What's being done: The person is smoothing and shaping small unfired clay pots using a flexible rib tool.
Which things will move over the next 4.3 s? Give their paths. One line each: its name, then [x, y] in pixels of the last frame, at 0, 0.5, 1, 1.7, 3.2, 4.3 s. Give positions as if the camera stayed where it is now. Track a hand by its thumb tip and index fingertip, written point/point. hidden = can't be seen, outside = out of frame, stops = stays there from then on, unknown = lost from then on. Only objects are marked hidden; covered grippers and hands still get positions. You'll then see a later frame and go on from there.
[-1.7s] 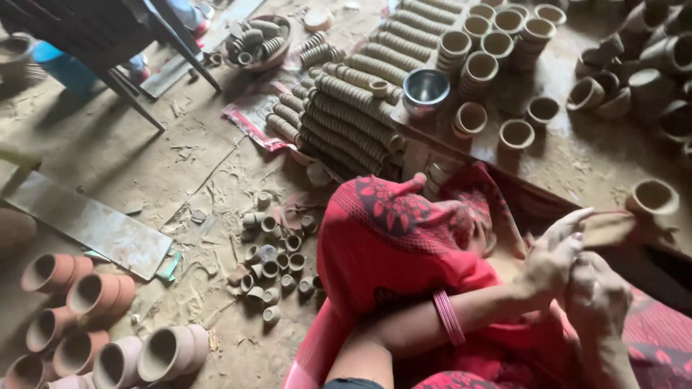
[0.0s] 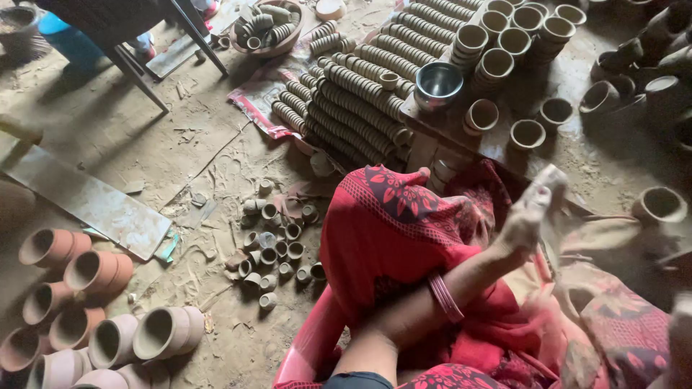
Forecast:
small unfired clay pot: hidden [619, 252] [668, 279] [552, 131] [513, 119] [464, 110]
flat brown flexible rib tool: [549, 205] [574, 221] hidden hidden [617, 280] [632, 269]
left hand: [564, 198]/[577, 177] [568, 199]/[581, 183] [619, 275]/[638, 262] [564, 157]/[557, 154] [644, 238]/[650, 242] [451, 113]/[446, 111]

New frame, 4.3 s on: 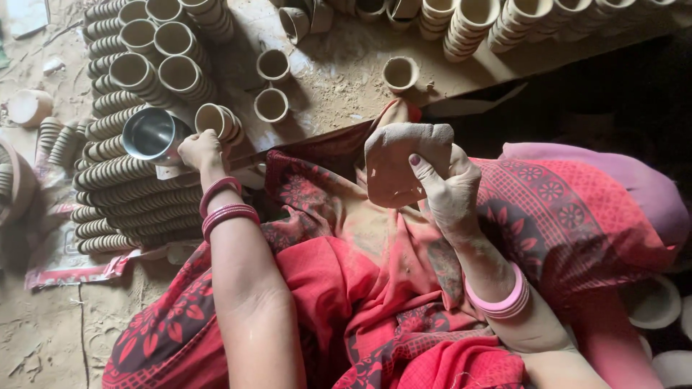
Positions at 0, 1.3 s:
flat brown flexible rib tool: [404, 162] [521, 123]
left hand: [209, 133]/[206, 133] [303, 133]/[305, 132]
right hand: [414, 157]/[420, 151] [531, 138]/[551, 119]

